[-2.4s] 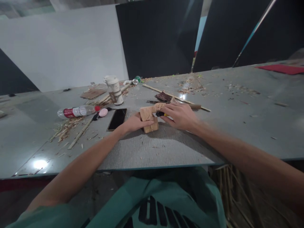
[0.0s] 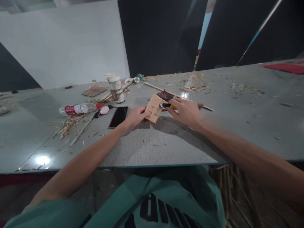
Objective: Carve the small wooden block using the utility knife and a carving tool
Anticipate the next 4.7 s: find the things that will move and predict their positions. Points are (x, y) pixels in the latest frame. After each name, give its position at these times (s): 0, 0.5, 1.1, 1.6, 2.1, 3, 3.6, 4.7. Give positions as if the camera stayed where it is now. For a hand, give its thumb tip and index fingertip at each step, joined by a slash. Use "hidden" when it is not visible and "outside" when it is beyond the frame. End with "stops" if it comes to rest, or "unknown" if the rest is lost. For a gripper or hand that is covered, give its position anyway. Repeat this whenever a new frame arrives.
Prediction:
right hand: (167, 108)/(170, 108) (168, 107)/(171, 108) (167, 109)/(168, 107) (166, 110)/(167, 108) (166, 112)/(165, 109) (164, 121)/(166, 121) (165, 121)/(167, 125) (163, 121)/(169, 127)

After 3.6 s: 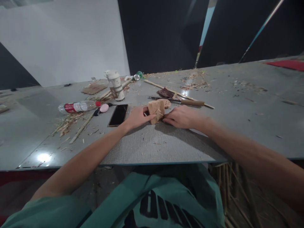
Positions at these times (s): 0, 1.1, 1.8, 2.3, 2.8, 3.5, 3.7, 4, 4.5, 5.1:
small carved wooden block: (156, 111) (156, 111) (147, 101) (155, 112) (165, 167) (144, 124) (143, 115) (152, 113) (155, 125) (148, 119)
yellow and black utility knife: hidden hidden (170, 113) (175, 108) (176, 108) (175, 107) (174, 110) (176, 109) (170, 113) (168, 111)
left hand: (157, 115)/(155, 113) (156, 115)/(154, 115) (148, 103)/(148, 106) (156, 116)/(156, 108) (160, 131)/(164, 130) (143, 126)/(139, 123) (140, 115)/(139, 110) (151, 113)/(146, 110) (163, 119)/(163, 118) (158, 116)/(154, 109)
right hand: (165, 119)/(167, 123) (163, 119)/(169, 125) (161, 114)/(168, 115) (166, 108)/(166, 109) (167, 105)/(169, 109) (166, 106)/(167, 109) (163, 108)/(166, 111) (164, 108)/(169, 113) (161, 115)/(163, 115) (164, 111)/(165, 111)

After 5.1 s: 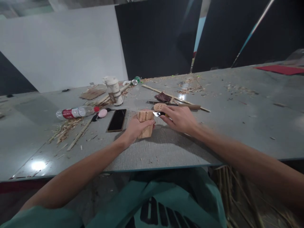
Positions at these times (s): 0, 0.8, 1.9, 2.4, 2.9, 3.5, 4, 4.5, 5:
small carved wooden block: (146, 124) (147, 125) (148, 125) (143, 122) (145, 141) (145, 128) (146, 129) (147, 127) (146, 131)
yellow and black utility knife: (165, 115) (163, 118) (160, 116) (155, 111) (175, 81) (163, 120) (162, 121) (161, 118) (184, 101)
left hand: (156, 120)/(152, 114) (158, 122)/(155, 113) (159, 117)/(155, 119) (155, 111)/(152, 118) (160, 133)/(156, 136) (155, 124)/(153, 126) (156, 124)/(153, 125) (154, 123)/(154, 126) (157, 128)/(157, 125)
right hand: (161, 116)/(163, 115) (161, 119)/(161, 117) (158, 117)/(159, 114) (154, 112)/(158, 110) (173, 84)/(174, 92) (160, 120)/(161, 118) (158, 122)/(160, 120) (158, 120)/(161, 118) (181, 101)/(183, 104)

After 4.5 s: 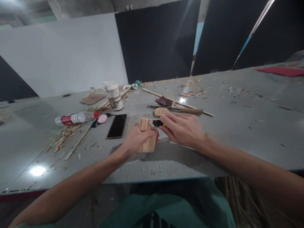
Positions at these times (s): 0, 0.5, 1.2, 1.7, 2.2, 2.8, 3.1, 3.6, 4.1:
small carved wooden block: (148, 135) (147, 139) (150, 139) (157, 157) (145, 136) (148, 136) (149, 136) (146, 120) (148, 119)
yellow and black utility knife: (163, 124) (186, 105) (166, 130) (192, 93) (168, 126) (165, 129) (165, 128) (170, 121) (180, 121)
left hand: (156, 131)/(156, 133) (159, 136)/(158, 132) (158, 135)/(157, 136) (169, 153)/(169, 148) (155, 132)/(153, 132) (156, 134)/(154, 132) (157, 133)/(154, 127) (147, 125)/(142, 126) (150, 122)/(147, 125)
right hand: (160, 127)/(163, 124) (184, 107)/(186, 109) (164, 130)/(166, 129) (188, 99)/(187, 102) (164, 127)/(167, 125) (161, 130)/(165, 128) (162, 128)/(165, 126) (165, 122)/(168, 121) (170, 106)/(171, 105)

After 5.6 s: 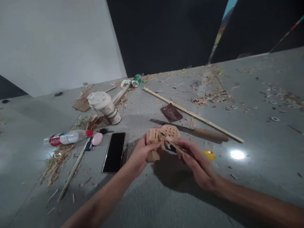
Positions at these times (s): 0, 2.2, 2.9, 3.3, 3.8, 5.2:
small carved wooden block: (153, 144) (156, 149) (160, 150) (161, 154) hidden (161, 154)
small wooden-handled carving tool: (177, 146) hidden (170, 168) (172, 171) (178, 176) (177, 165)
left hand: (162, 142)/(161, 130) (168, 155)/(157, 138) (172, 158)/(160, 141) (176, 164)/(162, 143) unknown

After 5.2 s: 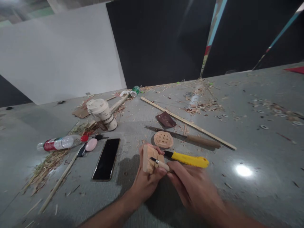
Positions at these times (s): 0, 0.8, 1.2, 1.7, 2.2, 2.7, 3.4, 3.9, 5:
small carved wooden block: (152, 159) (152, 159) (152, 161) (152, 163) (153, 164) (154, 166) (153, 168) (152, 170) (152, 166)
small wooden-handled carving tool: (162, 165) (164, 165) (164, 166) (165, 167) (165, 167) (164, 166) (169, 158) (167, 161) (169, 165)
left hand: (163, 163)/(159, 152) (162, 165)/(158, 149) (164, 168)/(160, 152) (164, 169)/(162, 160) unknown
right hand: (169, 173)/(168, 180) (170, 171)/(170, 181) (170, 171)/(170, 180) (171, 172)/(174, 184) (170, 170)/(173, 183) (171, 173)/(169, 180) (172, 161)/(175, 175) (171, 165)/(174, 175) (175, 168)/(177, 173)

